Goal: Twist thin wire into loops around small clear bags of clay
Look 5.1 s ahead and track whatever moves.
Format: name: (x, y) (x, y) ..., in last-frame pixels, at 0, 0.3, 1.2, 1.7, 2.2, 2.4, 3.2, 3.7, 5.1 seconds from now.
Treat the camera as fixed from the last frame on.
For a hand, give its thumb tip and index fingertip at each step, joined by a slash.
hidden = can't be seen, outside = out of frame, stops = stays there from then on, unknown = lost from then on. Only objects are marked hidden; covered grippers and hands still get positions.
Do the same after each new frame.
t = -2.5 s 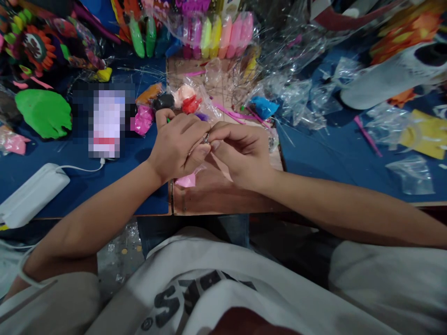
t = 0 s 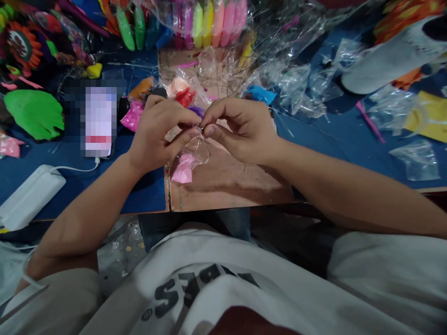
thin silver wire loop frame: (198, 147) (199, 152) (206, 165) (205, 176) (217, 179) (219, 177) (203, 155) (193, 135) (192, 130)
left hand: (203, 143)/(198, 126) (203, 145)/(198, 134) (203, 158)/(205, 149) (205, 162)/(201, 155) (210, 176)/(190, 161) (209, 176)/(195, 164) (198, 142)/(201, 136) (206, 166)/(198, 113) (206, 144)/(198, 103)
right hand: (194, 137)/(201, 134) (193, 150)/(205, 135) (209, 146)/(214, 153) (212, 166)/(221, 166) (209, 173)/(229, 164) (208, 168)/(232, 164) (208, 160)/(215, 155) (206, 135)/(211, 141) (203, 138)/(213, 136)

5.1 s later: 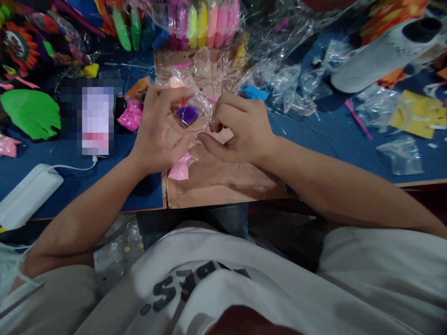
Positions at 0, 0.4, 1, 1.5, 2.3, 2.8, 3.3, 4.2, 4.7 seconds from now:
thin silver wire loop frame: (187, 128) (190, 135) (191, 134) (197, 146) (195, 131) (202, 136) (201, 124) (206, 150) (203, 145)
left hand: (201, 141)/(192, 101) (195, 141)/(198, 121) (199, 142)/(194, 123) (198, 154)/(185, 147) unknown
right hand: (198, 136)/(208, 134) (200, 138)/(207, 136) (200, 136)/(203, 130) (204, 146)/(215, 146) (203, 137)/(208, 134) (213, 138)/(215, 140) (206, 122)/(206, 117) (200, 138)/(207, 140) (205, 132)/(215, 139)

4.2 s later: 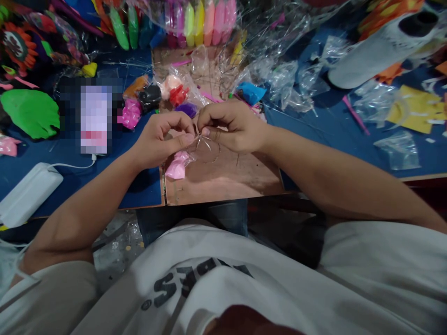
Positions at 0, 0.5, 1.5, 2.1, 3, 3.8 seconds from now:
thin silver wire loop frame: (203, 147) (200, 142) (196, 119) (199, 118) (200, 119) (200, 126)
left hand: (200, 140)/(194, 139) (200, 131)/(185, 140) (192, 118)/(192, 119) (196, 126)/(187, 130) (187, 126)/(181, 101) (194, 128)/(194, 116)
right hand: (197, 135)/(204, 137) (201, 128)/(212, 136) (195, 136)/(208, 126) (193, 143)/(195, 97) (192, 151)/(198, 107) (190, 159)/(188, 112)

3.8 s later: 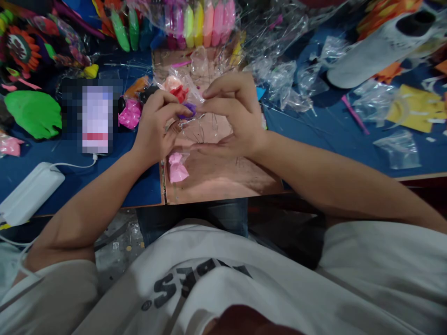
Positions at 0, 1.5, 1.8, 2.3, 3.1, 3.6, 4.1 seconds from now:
thin silver wire loop frame: (198, 126) (203, 102) (199, 103) (198, 104) (193, 103) (193, 120) (193, 120)
left hand: (193, 128)/(193, 116) (190, 117)/(187, 112) (185, 108)/(186, 113) (181, 101)/(180, 118) (177, 98)/(175, 116) (180, 95)/(179, 115) (185, 101)/(184, 111)
right hand: (189, 158)/(187, 113) (220, 57)/(207, 87) (217, 72)/(198, 94) (219, 77)/(196, 92) (210, 86)/(203, 93) (196, 98)/(203, 122) (189, 116)/(206, 127)

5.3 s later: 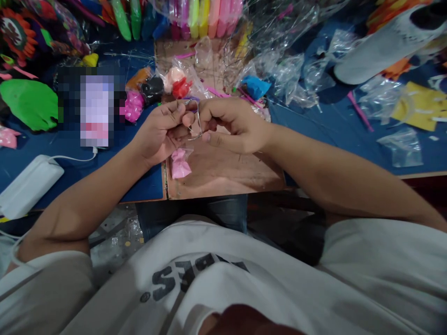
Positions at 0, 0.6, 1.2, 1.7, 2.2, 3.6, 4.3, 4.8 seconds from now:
thin silver wire loop frame: (188, 122) (188, 120) (187, 118) (191, 110) (196, 113) (203, 124) (203, 127) (211, 147)
left hand: (187, 98)/(187, 110) (193, 104)/(187, 111) (193, 102)/(188, 99) (190, 102)/(183, 98) (197, 101)/(188, 109) (196, 134)/(197, 135) (190, 134)/(196, 132) (193, 155)/(192, 146)
right hand: (193, 148)/(204, 136) (186, 149)/(197, 140) (186, 128)/(191, 119) (196, 109)/(195, 107) (189, 121)/(196, 119) (231, 55)/(241, 70) (212, 91)/(213, 97) (246, 38)/(264, 54)

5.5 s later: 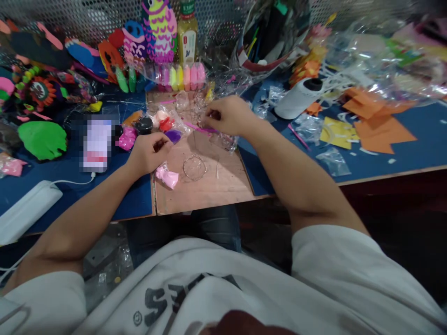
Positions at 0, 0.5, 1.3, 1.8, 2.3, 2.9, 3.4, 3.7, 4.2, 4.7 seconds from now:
thin silver wire loop frame: (193, 168) (199, 170) (180, 154) (179, 156) (178, 156) (178, 154) (180, 134) (179, 130) (180, 129) (175, 134)
straight thin wire strand: hidden hidden hidden (193, 125) (194, 126) (192, 122) (190, 115) (186, 113) (189, 119) (184, 128)
left hand: (173, 145)/(170, 150) (201, 176)/(205, 167) (188, 164)/(188, 148) (174, 161)/(180, 150) (176, 162)/(178, 150) (180, 164)/(173, 153) (176, 140)/(173, 143) (173, 132)/(167, 141) (174, 133)/(168, 136) (169, 128)/(162, 129)
right hand: (204, 121)/(205, 121) (200, 121)/(202, 122) (185, 152)/(186, 145) (182, 160)/(187, 159) (184, 161)/(193, 165) (188, 153)/(191, 156) (184, 120)/(196, 136) (187, 123)/(190, 125) (189, 122)/(190, 128) (183, 134)/(189, 146)

